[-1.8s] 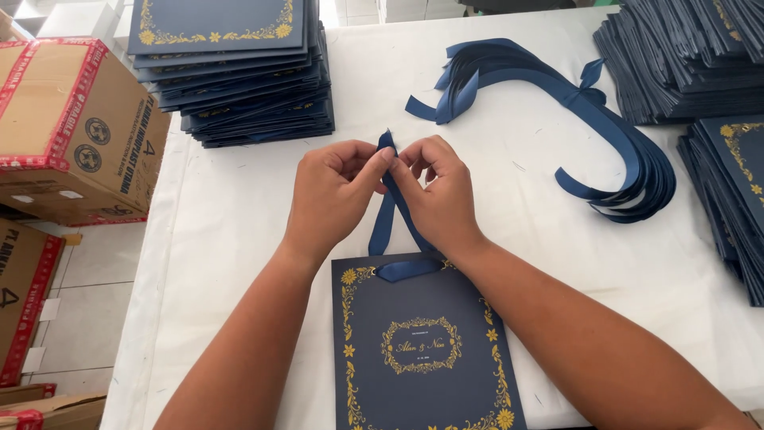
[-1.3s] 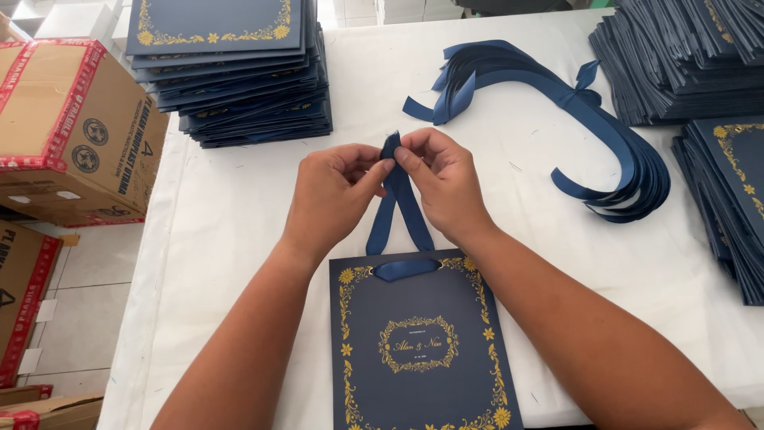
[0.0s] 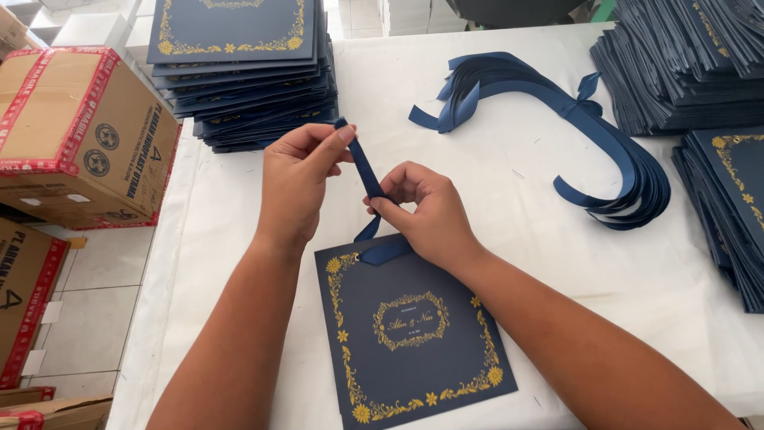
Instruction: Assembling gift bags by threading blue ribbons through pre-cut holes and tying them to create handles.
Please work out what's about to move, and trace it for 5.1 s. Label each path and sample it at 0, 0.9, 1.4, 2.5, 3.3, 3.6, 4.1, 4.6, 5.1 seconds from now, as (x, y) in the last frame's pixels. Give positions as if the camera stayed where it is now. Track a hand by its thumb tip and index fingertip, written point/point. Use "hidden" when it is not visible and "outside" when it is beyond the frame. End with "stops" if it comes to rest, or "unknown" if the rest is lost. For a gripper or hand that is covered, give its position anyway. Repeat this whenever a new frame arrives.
navy gift bag with gold floral border: (412, 322) (411, 252) (411, 246) (409, 268) (402, 284) (401, 284) (409, 284) (410, 277) (403, 285)
blue satin ribbon: (372, 189) (380, 161) (389, 175) (404, 180) (386, 191) (389, 195) (403, 184) (409, 183) (399, 193)
left hand: (351, 131)/(353, 136) (348, 129)/(339, 138) (382, 182)/(363, 144) (393, 170)/(376, 137) (366, 168)/(328, 110) (382, 173)/(343, 120) (342, 135)/(317, 104) (402, 172)/(402, 160) (391, 184)/(391, 179)
right hand: (369, 203)/(377, 197) (403, 162)/(398, 163) (400, 168)/(398, 172) (395, 176)/(424, 169) (387, 179)/(395, 184) (391, 177)/(399, 182) (406, 163)/(418, 170) (412, 168)/(424, 171) (399, 179)/(415, 177)

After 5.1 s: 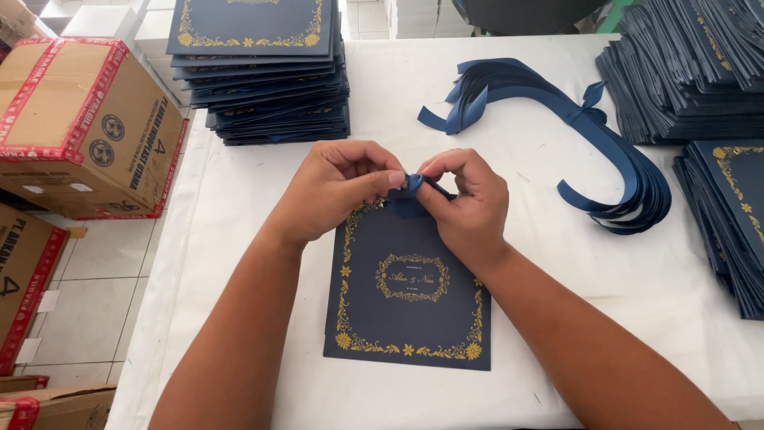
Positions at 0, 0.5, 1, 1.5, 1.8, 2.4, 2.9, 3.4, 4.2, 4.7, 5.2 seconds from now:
navy gift bag with gold floral border: (412, 278) (413, 287) (419, 292) (418, 297) (416, 292) (412, 292) (414, 290) (531, 309) (541, 343) (519, 304) (521, 399)
blue satin ribbon: (411, 189) (407, 186) (410, 187) (412, 187) (425, 183) (420, 177) (422, 173) (686, 169) (573, 380) (547, 330) hidden
left hand: (404, 179)/(404, 174) (404, 158)/(405, 160) (398, 152)/(400, 157) (394, 149)/(404, 118) (427, 175)/(433, 170) (416, 172)/(423, 170) (419, 172)/(423, 169) (502, 292)/(458, 252) (517, 395)/(534, 332) (493, 349)/(504, 330) outside
right hand: (411, 175)/(427, 173) (409, 165)/(403, 170) (416, 164)/(407, 178) (415, 157)/(404, 166) (419, 149)/(422, 163) (429, 147)/(432, 159) (431, 144)/(436, 150) outside outside/(642, 405) (594, 370)/(592, 340) (660, 425)/(573, 402)

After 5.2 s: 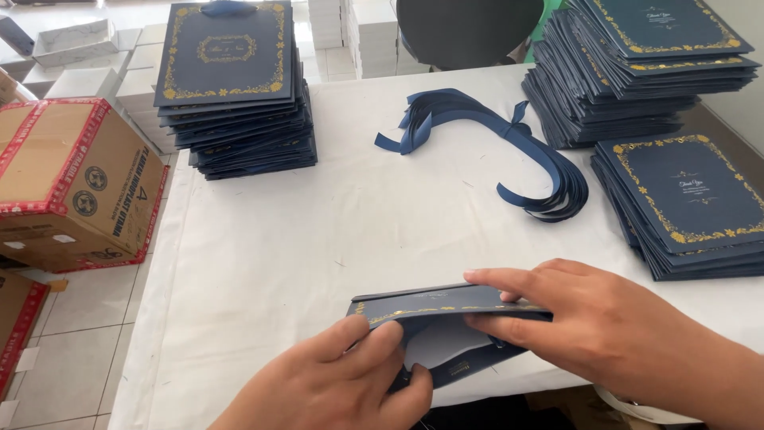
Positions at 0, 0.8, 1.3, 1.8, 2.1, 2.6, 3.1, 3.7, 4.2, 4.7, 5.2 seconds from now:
navy gift bag with gold floral border: (448, 334) (424, 290) (388, 278) (401, 289) stops
blue satin ribbon: hidden hidden (537, 153) (566, 141) (603, 131) (492, 235) (515, 237) (499, 237) stops
left hand: (403, 378)/(409, 377) (379, 298)/(346, 223) (390, 248)/(396, 208) (419, 291)/(422, 235) (424, 290)/(416, 214) (387, 276)/(387, 271) (382, 251)/(381, 255) (376, 244)/(376, 227) stops
right hand: (530, 322)/(476, 321) (386, 410)/(366, 346) (516, 144)/(534, 133) (575, 115)/(574, 123) (536, 185)/(525, 178) (534, 236)/(519, 227) (386, 263)/(380, 232) (380, 245)/(390, 242) (378, 242)/(376, 244) (378, 244)/(378, 250) (380, 240)/(380, 242)

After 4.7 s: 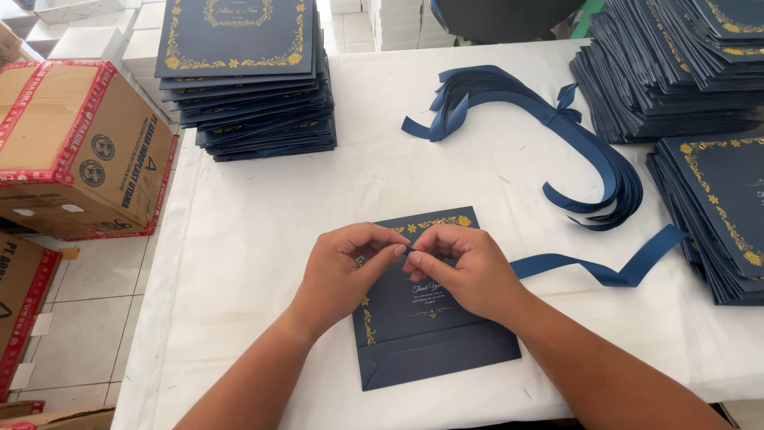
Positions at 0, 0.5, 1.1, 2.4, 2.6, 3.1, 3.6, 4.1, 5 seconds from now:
navy gift bag with gold floral border: (430, 295) (430, 295) (430, 295) (430, 295) (430, 295) (431, 319) (433, 341) stops
left hand: (402, 250)/(406, 241) (404, 253)/(409, 243) (403, 258)/(405, 254) (401, 258)/(407, 254) (403, 253)/(409, 249) (402, 267)/(389, 241) (390, 264)/(390, 282) (404, 273)/(394, 267) (400, 272)/(393, 265)
right hand: (411, 257)/(409, 262) (413, 251)/(412, 252) (414, 258)/(410, 256) (412, 256)/(412, 257) (414, 253)/(413, 253) (429, 254)/(435, 255) (412, 259)/(420, 263) (413, 259)/(418, 267) (407, 265)/(415, 268)

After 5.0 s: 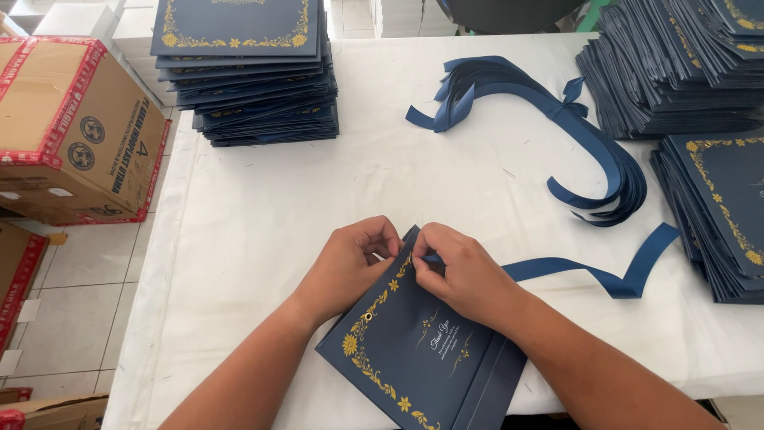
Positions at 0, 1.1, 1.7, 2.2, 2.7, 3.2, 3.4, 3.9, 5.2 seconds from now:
left hand: (405, 264)/(398, 257) (405, 269)/(404, 238) (408, 266)/(406, 241) (409, 263)/(406, 239) (409, 265)/(408, 238) (408, 266)/(406, 235) (405, 265)/(404, 231) (409, 264)/(409, 233) (410, 270)/(406, 221)

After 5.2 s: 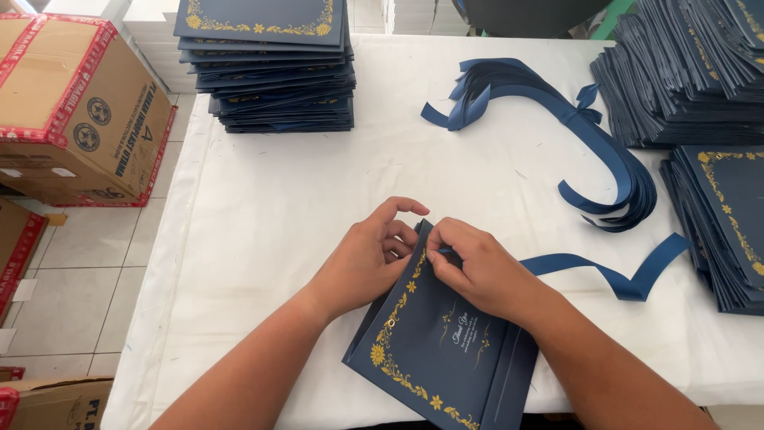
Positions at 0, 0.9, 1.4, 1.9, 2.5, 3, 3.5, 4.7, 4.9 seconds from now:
left hand: (425, 264)/(423, 215) (417, 250)/(415, 250) (414, 250)/(415, 254) (411, 252)/(411, 259) (401, 272)/(408, 258) (422, 252)/(428, 240) (427, 254)/(432, 248) (426, 249)/(424, 244) (425, 249)/(421, 245)
right hand: (430, 252)/(434, 259) (426, 244)/(425, 252) (421, 247)/(420, 248) (427, 249)/(422, 249) (421, 254)/(424, 255) (439, 249)/(444, 251) (437, 248)/(445, 250) (432, 255)/(429, 242) (446, 228)/(420, 220)

